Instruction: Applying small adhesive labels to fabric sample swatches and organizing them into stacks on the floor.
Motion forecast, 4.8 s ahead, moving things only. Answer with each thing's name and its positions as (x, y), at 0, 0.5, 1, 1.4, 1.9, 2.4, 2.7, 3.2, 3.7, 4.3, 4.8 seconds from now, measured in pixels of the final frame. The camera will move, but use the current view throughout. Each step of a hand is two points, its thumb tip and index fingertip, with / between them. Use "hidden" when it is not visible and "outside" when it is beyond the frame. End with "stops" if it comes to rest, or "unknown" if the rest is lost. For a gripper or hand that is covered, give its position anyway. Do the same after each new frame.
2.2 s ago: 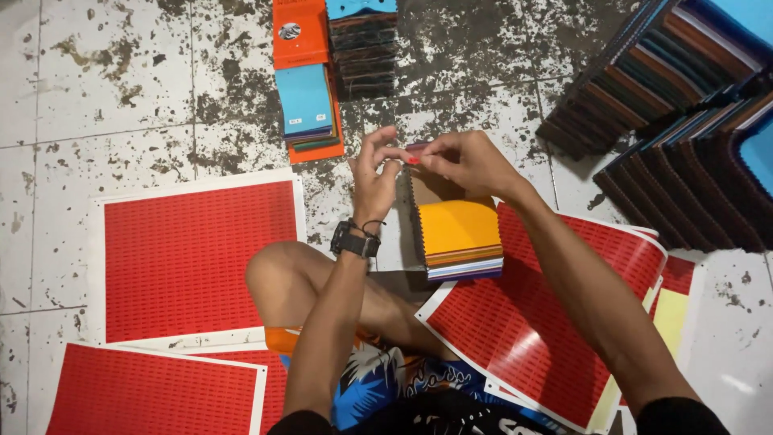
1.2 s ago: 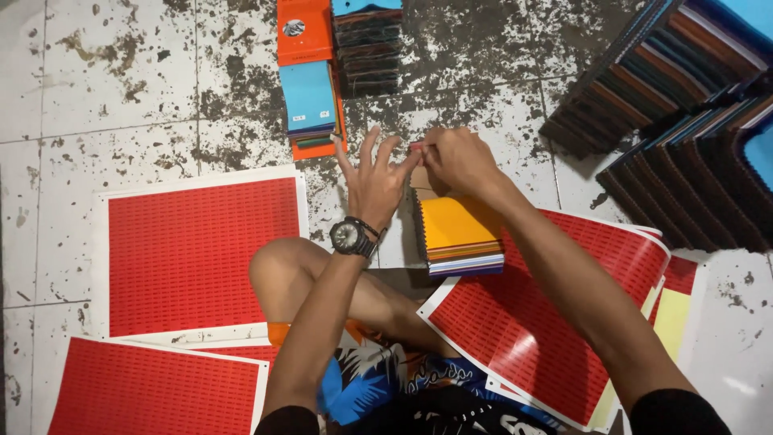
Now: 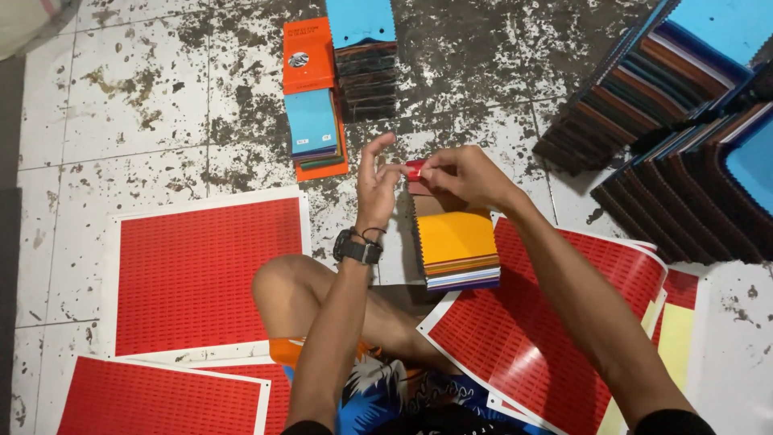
small red label: hidden hidden hidden hidden (398, 171) (417, 174) (415, 168) hidden hidden hidden hidden
left hand: (395, 175)/(392, 133) (385, 185)/(399, 177) (395, 177)/(412, 175) (374, 179)/(386, 151) (372, 166)/(363, 134) (391, 169)/(389, 140) (399, 175)/(397, 159) (413, 172)/(408, 160) (403, 166)/(401, 156) (395, 172)/(399, 159) (409, 203)/(401, 159)
right hand: (427, 179)/(422, 174) (426, 174)/(424, 175) (429, 166)/(428, 154) (428, 170)/(434, 167) (427, 188)/(429, 184) (427, 180)/(423, 179) (425, 175)/(421, 174) (423, 182)/(420, 180) (430, 167)/(436, 162) (435, 191)/(431, 168) (433, 175)/(423, 157)

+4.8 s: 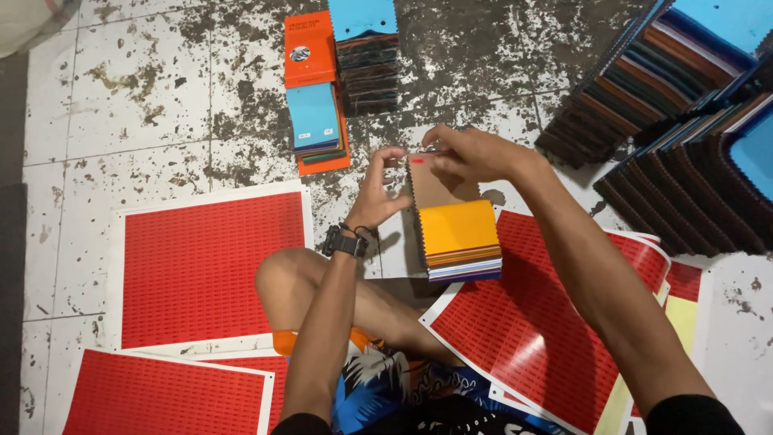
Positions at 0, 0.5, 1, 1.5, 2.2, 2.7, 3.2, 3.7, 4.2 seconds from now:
left hand: (412, 196)/(404, 151) (405, 167)/(418, 163) (423, 191)/(415, 164) (442, 236)/(411, 198) (443, 234)/(411, 196) (506, 247)/(485, 208) (639, 316)/(659, 288) (619, 326)/(632, 293) (625, 320)/(639, 290)
right hand: (436, 168)/(427, 149) (448, 195)/(436, 173) (456, 266)/(456, 247) (472, 170)/(476, 160) (470, 154)/(473, 135) (710, 308)/(721, 295) (659, 307)/(658, 292) (636, 299)/(644, 298) (655, 300)/(658, 302)

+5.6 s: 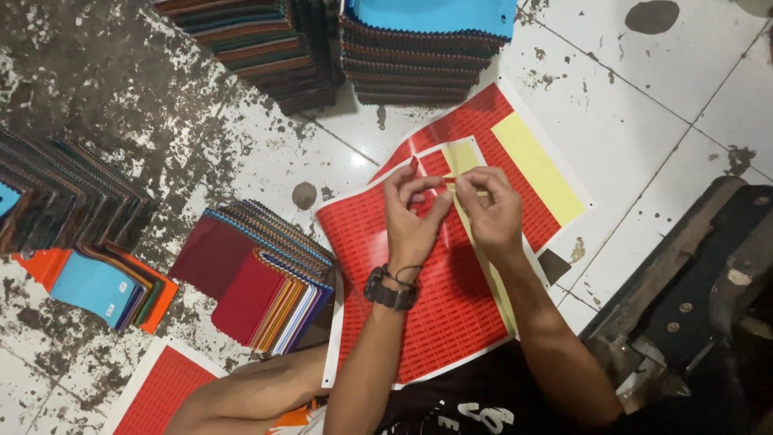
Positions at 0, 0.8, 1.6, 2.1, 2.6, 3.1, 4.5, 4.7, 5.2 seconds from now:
left hand: (452, 193)/(413, 165) (443, 196)/(410, 153) (442, 195)/(414, 154) (432, 188)/(380, 153) (433, 186)/(391, 143) (446, 194)/(418, 143) (445, 196)/(424, 144) (442, 192)/(386, 150) (427, 175)/(388, 136)
right hand: (461, 180)/(461, 178) (444, 174)/(452, 167) (443, 174)/(448, 171) (448, 176)/(443, 172) (438, 171)/(447, 168) (437, 168)/(448, 164) (453, 173)/(454, 167) (462, 183)/(459, 177) (455, 161)/(462, 156)

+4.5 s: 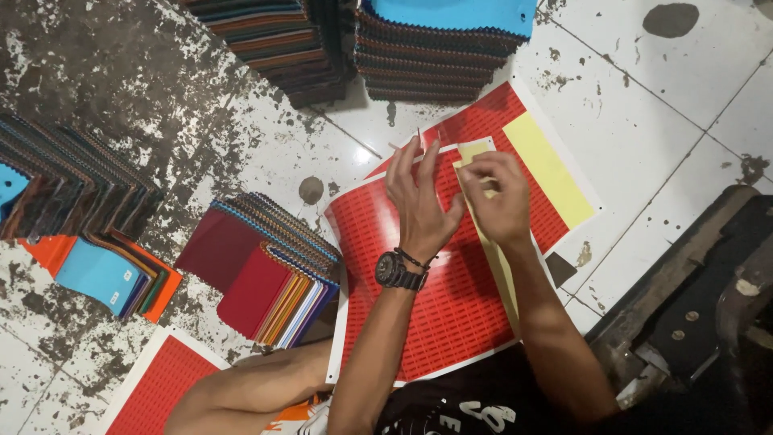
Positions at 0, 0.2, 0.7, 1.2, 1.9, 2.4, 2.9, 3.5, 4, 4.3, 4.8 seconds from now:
small red label: hidden hidden hidden hidden hidden hidden hidden (368, 136) (215, 252) (155, 323) (163, 315)
small red label: hidden hidden hidden hidden (369, 130) hidden hidden (352, 137) (161, 242) (86, 315) (91, 319)
small red label: hidden hidden hidden hidden hidden hidden hidden (397, 199) (234, 317) (154, 362) (150, 360)
left hand: (456, 195)/(437, 141) (455, 190)/(399, 146) (439, 173)/(402, 132) (447, 180)/(410, 131) (438, 169)/(378, 137) (441, 184)/(395, 131) (432, 176)/(385, 134) (389, 167)/(353, 142) (196, 288)/(223, 256) (108, 349)/(165, 317) (105, 354)/(169, 318)
right hand: (465, 171)/(466, 165) (474, 182)/(471, 176) (468, 160)/(474, 155) (457, 163)/(460, 161) (438, 200)/(448, 188) (450, 155)/(460, 154) (458, 156)/(462, 156) (430, 207)/(435, 203) (304, 238)/(300, 211) (199, 297)/(193, 287) (183, 303)/(183, 296)

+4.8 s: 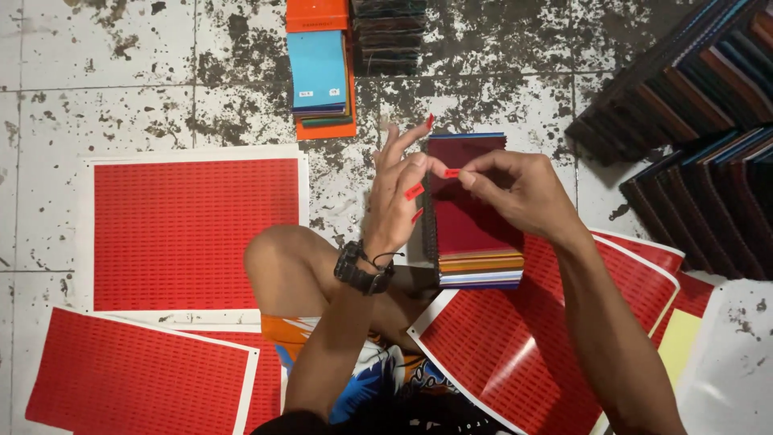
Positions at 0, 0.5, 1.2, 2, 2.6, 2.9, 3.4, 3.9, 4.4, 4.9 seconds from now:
small red label: (453, 173) (446, 150) (436, 143) hidden hidden hidden hidden hidden hidden hidden
small red label: (430, 122) hidden hidden (426, 144) (438, 146) (436, 146) hidden hidden hidden hidden
small red label: (414, 191) hidden hidden (403, 165) hidden hidden hidden hidden (398, 167) (402, 167)
small red label: (417, 216) hidden hidden (402, 186) hidden hidden hidden hidden (398, 187) (401, 187)
left hand: (422, 157)/(448, 178) (406, 167)/(416, 150) (412, 161)/(430, 153) (404, 152)/(406, 117) (398, 156)/(416, 132) (397, 156)/(425, 153) (416, 155)/(428, 154) (394, 154)/(420, 122) (410, 155)/(400, 101) (412, 155)/(407, 105)
right hand: (465, 180)/(462, 173) (459, 157)/(453, 157) (446, 155)/(443, 154) (450, 180)/(445, 171) (449, 152)/(446, 151) (448, 152)/(445, 152) (457, 146)/(452, 134) (458, 144)/(467, 150) (451, 158)/(444, 150) (450, 160)/(445, 160)

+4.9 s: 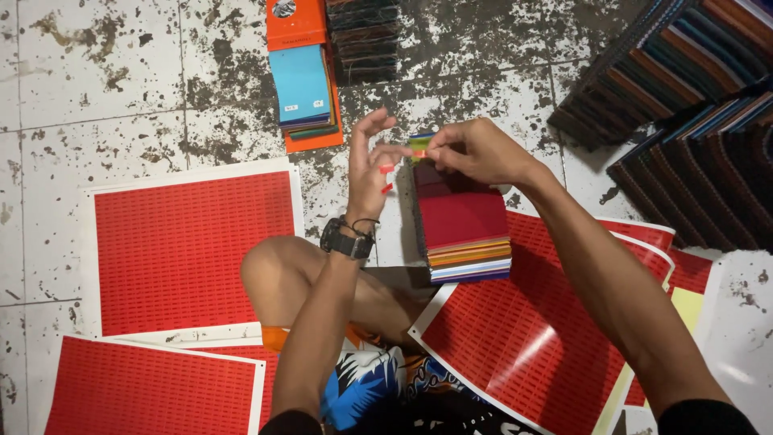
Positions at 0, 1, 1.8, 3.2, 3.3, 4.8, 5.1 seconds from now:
small red label: (386, 169) hidden (387, 157) hidden hidden (424, 151) (421, 146)
left hand: (395, 157)/(385, 109) (402, 158)/(414, 152) (391, 147)/(391, 106) (398, 158)/(416, 153) (400, 159)/(417, 153) (389, 135)/(388, 125) (391, 161)/(402, 155)
right hand: (432, 158)/(427, 159) (441, 148)/(434, 128) (434, 159)/(429, 155) (438, 150)/(436, 138) (442, 144)/(437, 124) (433, 157)/(431, 157) (429, 152)/(428, 155)

